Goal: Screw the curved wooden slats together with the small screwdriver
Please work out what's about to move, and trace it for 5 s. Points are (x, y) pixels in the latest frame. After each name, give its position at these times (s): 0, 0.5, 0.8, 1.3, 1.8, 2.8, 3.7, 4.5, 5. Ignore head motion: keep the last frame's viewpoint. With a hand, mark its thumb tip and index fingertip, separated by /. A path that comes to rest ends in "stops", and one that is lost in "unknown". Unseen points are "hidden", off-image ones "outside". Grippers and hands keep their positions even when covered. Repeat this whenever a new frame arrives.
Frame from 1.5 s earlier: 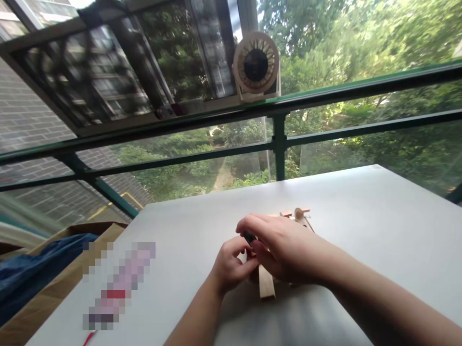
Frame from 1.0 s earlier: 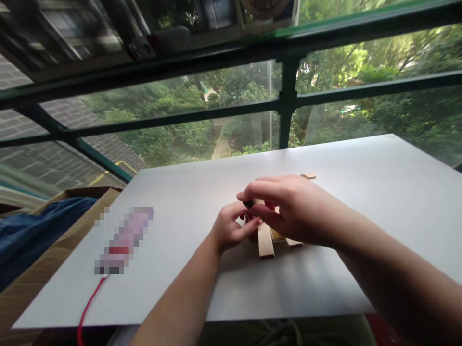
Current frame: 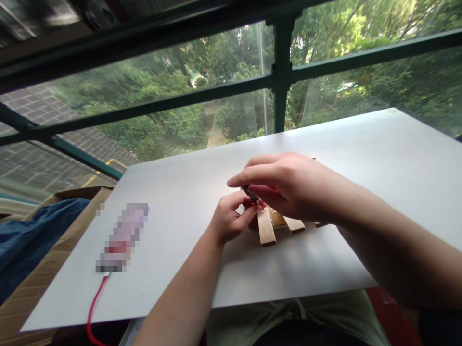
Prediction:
right hand: (258, 188)/(234, 188) (248, 193)/(245, 188) (260, 191)/(232, 190) (250, 192)/(240, 187) (255, 192)/(239, 191) (254, 198)/(252, 198) (257, 197)/(250, 196) (260, 189)/(246, 188) (262, 193)/(245, 189)

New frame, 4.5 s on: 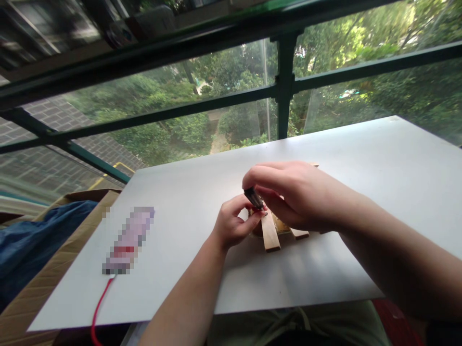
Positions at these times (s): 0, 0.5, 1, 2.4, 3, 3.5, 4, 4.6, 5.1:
right hand: (265, 195)/(252, 194) (267, 199)/(251, 195) (260, 204)/(251, 194) (267, 200)/(248, 203) (257, 203)/(252, 197) (266, 200)/(242, 192) (262, 204)/(248, 201) (256, 199)/(258, 191) (261, 199)/(244, 196)

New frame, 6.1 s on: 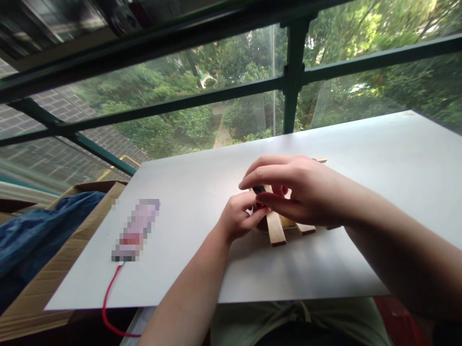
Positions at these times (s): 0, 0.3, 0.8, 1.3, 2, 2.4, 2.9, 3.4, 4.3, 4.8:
right hand: (265, 194)/(245, 190) (265, 190)/(256, 180) (272, 191)/(252, 188) (268, 193)/(253, 192) (270, 196)/(246, 189) (266, 192)/(251, 190) (274, 194)/(245, 194) (268, 194)/(248, 189) (266, 195)/(251, 197) (272, 198)/(246, 195)

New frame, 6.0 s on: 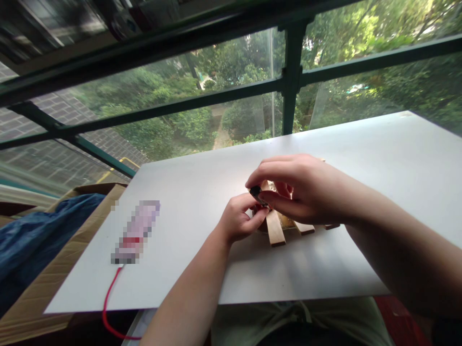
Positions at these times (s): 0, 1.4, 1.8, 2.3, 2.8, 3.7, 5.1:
right hand: (268, 195)/(252, 192) (266, 195)/(251, 186) (264, 197)/(255, 190) (273, 194)/(242, 193) (268, 198)/(247, 189) (276, 194)/(249, 194) (261, 194)/(258, 186)

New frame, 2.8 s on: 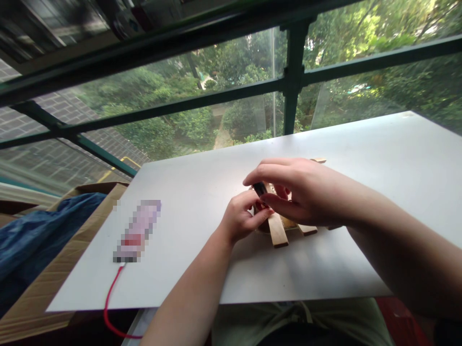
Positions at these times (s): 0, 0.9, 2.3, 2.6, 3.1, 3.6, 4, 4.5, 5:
right hand: (270, 198)/(249, 189) (279, 194)/(252, 194) (264, 194)/(260, 186) (274, 193)/(254, 191) (265, 193)/(256, 187) (265, 195)/(264, 189) (268, 197)/(259, 186) (272, 198)/(264, 194) (269, 197)/(264, 194)

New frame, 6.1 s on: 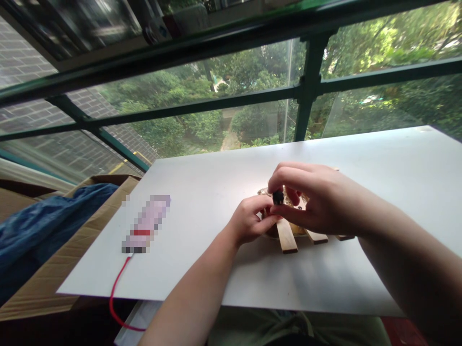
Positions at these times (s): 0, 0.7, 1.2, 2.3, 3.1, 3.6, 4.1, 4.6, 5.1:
right hand: (283, 207)/(276, 198) (286, 205)/(272, 200) (280, 201)/(284, 193) (283, 204)/(270, 199) (293, 202)/(267, 199) (282, 198)/(273, 188) (287, 197)/(270, 195) (292, 190)/(272, 187) (282, 201)/(272, 195)

